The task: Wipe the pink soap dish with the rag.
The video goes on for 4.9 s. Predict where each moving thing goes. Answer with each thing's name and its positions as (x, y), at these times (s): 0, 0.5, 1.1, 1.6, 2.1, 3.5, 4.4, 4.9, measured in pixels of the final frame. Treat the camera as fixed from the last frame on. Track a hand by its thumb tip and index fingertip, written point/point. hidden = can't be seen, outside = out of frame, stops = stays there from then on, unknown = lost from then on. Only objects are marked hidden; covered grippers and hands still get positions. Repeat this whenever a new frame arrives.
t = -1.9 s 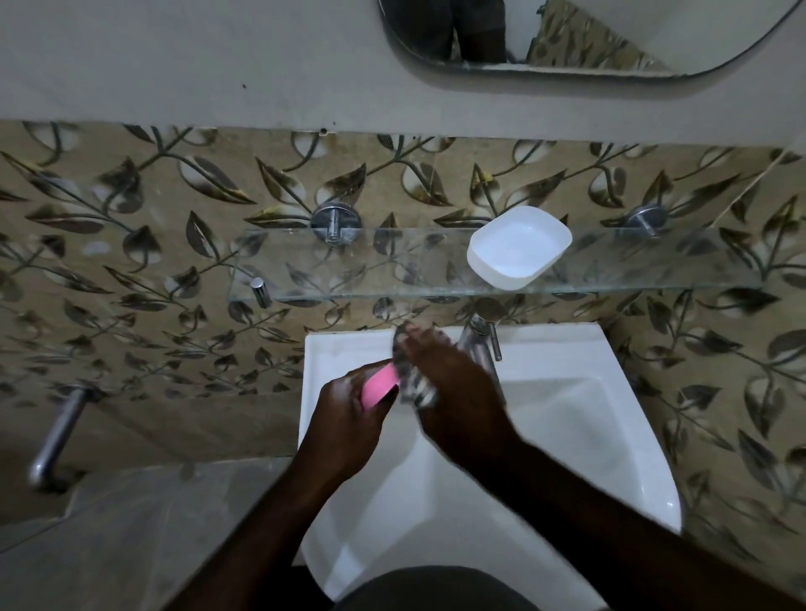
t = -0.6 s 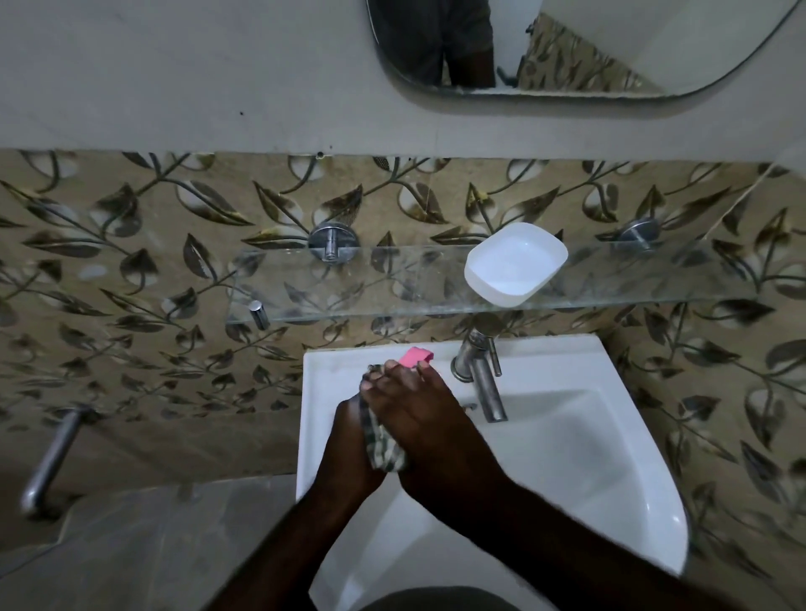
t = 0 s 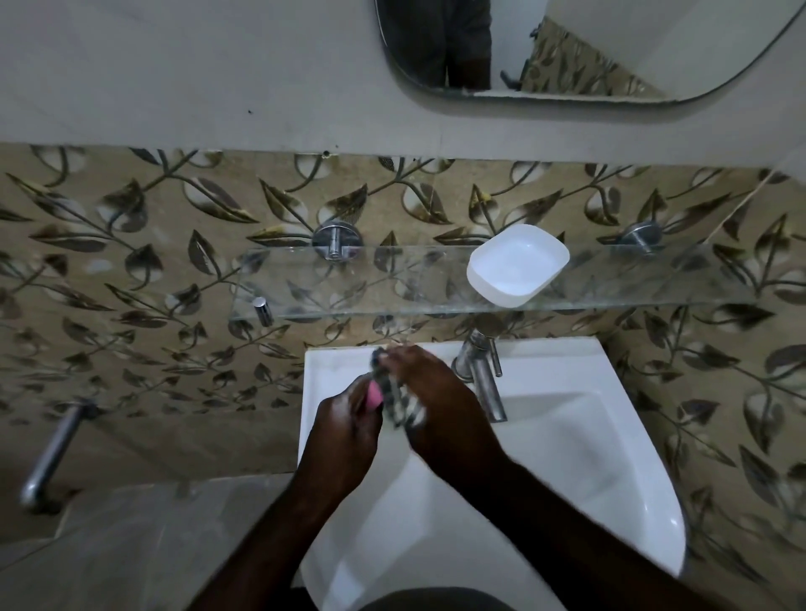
pink soap dish: (375, 394) (405, 398) (407, 415) (405, 400) (411, 436) (405, 395) (389, 371) (382, 403)
checkered rag: (395, 394) (458, 399) (457, 421) (447, 437) (452, 419) (437, 389) (454, 385) (423, 390)
left hand: (381, 394)/(397, 383) (377, 394)/(382, 351) (356, 378)/(358, 370) (372, 368)/(401, 354) (389, 388)/(391, 369) (413, 397)/(408, 414) (403, 383)/(388, 350) (400, 408)/(401, 408)
right hand: (407, 386)/(384, 354) (432, 390)/(431, 361) (457, 422)/(444, 388) (436, 419)/(431, 396) (444, 416)/(433, 387) (424, 391)/(412, 359) (439, 382)/(439, 348) (422, 397)/(402, 363)

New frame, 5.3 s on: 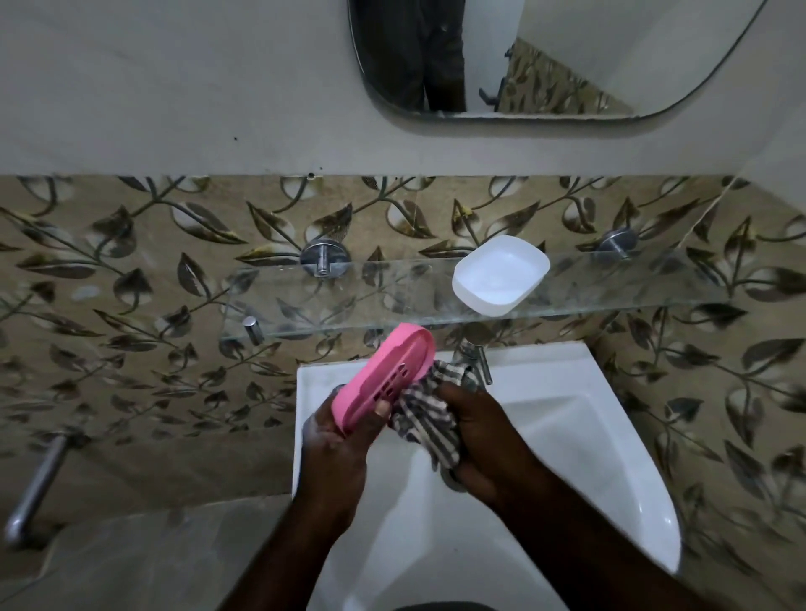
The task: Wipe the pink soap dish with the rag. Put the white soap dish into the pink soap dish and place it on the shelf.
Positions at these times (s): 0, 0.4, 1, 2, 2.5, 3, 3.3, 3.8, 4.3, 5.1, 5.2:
pink soap dish: (384, 377) (365, 365) (372, 300) (386, 310) (388, 327) (381, 330) (379, 329) (376, 326) (371, 326) (384, 324) (383, 322)
white soap dish with floral print: (500, 275) (500, 275) (500, 275) (425, 284) (390, 277) (381, 280) (380, 278) (377, 272) (374, 273) (386, 273) (386, 274)
checkered rag: (432, 409) (485, 379) (573, 260) (572, 279) stops
left hand: (392, 400)/(383, 377) (370, 391)/(359, 368) (385, 323)/(379, 295) (425, 350)/(372, 272) (424, 338)/(342, 261) (420, 337)/(320, 245) (420, 340)/(319, 243) (420, 335)/(309, 248) (404, 328)/(324, 256) (387, 322)/(363, 277) (385, 324)/(361, 278)
right hand: (414, 393)/(398, 375) (481, 377)/(476, 341) (539, 256)/(568, 224) (455, 231)/(445, 252) (370, 255)/(398, 227) (350, 286)/(377, 240) (344, 301)/(379, 227) (341, 299)/(368, 240) (345, 308)/(370, 231) (376, 321)/(386, 246) (374, 322)/(386, 244)

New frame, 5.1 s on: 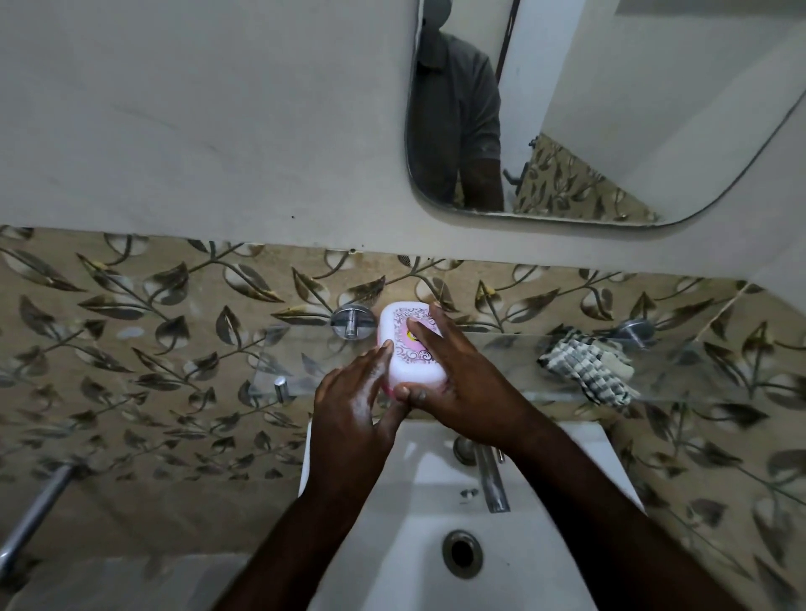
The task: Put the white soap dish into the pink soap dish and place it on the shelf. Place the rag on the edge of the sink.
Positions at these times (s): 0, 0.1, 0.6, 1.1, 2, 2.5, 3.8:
checkered rag: (588, 365) (588, 365) (588, 365) (580, 366) (623, 529) (604, 497) (589, 445)
left hand: (407, 392)/(389, 345) (405, 393)/(386, 346) (419, 411)/(353, 338) (540, 474)/(538, 432) (626, 499)/(617, 493) (589, 495)/(586, 472) (585, 498)/(550, 444)
right hand: (397, 390)/(413, 318) (395, 391)/(413, 316) (430, 378)/(456, 304) (565, 390)/(589, 364) (643, 512)/(607, 490) (618, 489)/(599, 468) (556, 463)/(579, 448)

